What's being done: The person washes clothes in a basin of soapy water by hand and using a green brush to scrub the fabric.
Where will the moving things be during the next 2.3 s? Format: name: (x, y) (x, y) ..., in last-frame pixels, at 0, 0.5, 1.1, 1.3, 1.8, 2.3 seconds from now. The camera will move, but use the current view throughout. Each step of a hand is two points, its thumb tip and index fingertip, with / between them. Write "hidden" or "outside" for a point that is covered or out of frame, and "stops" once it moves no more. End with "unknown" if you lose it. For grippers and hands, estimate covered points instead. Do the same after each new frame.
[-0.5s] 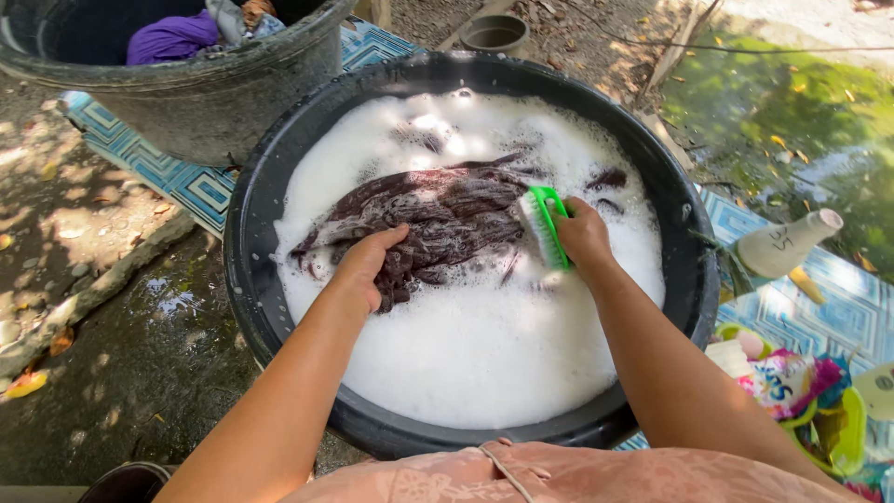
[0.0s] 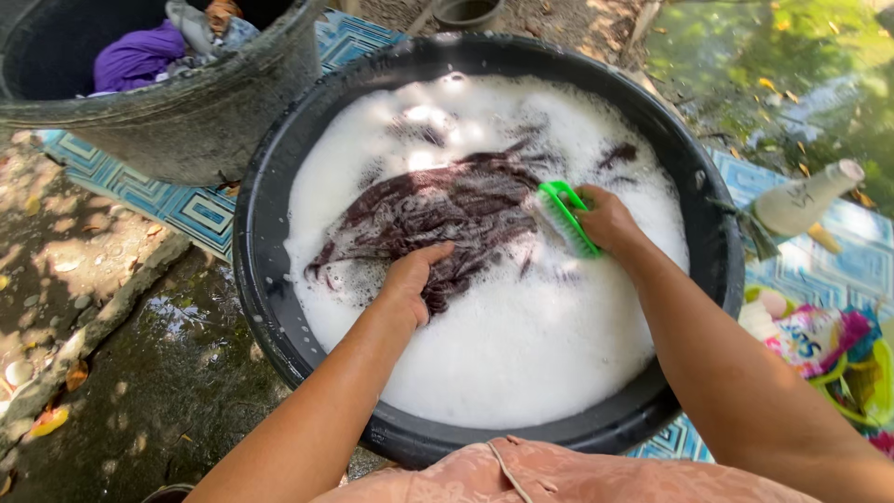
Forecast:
green scrub brush: (566, 219) (585, 205) (657, 113) (534, 169) (505, 173) (557, 161)
dark maroon garment: (440, 221) (468, 224) (475, 234) (442, 248) (431, 235) (454, 234)
left hand: (451, 240)/(447, 249) (432, 215)/(420, 223) (352, 235)/(368, 232) (326, 224)/(339, 223) (320, 230)/(338, 231) (354, 235)/(359, 235)
right hand: (564, 200)/(566, 199) (585, 184)/(588, 182) (655, 109)/(641, 104) (514, 148)/(526, 120) (494, 197)/(489, 168) (565, 143)/(591, 100)

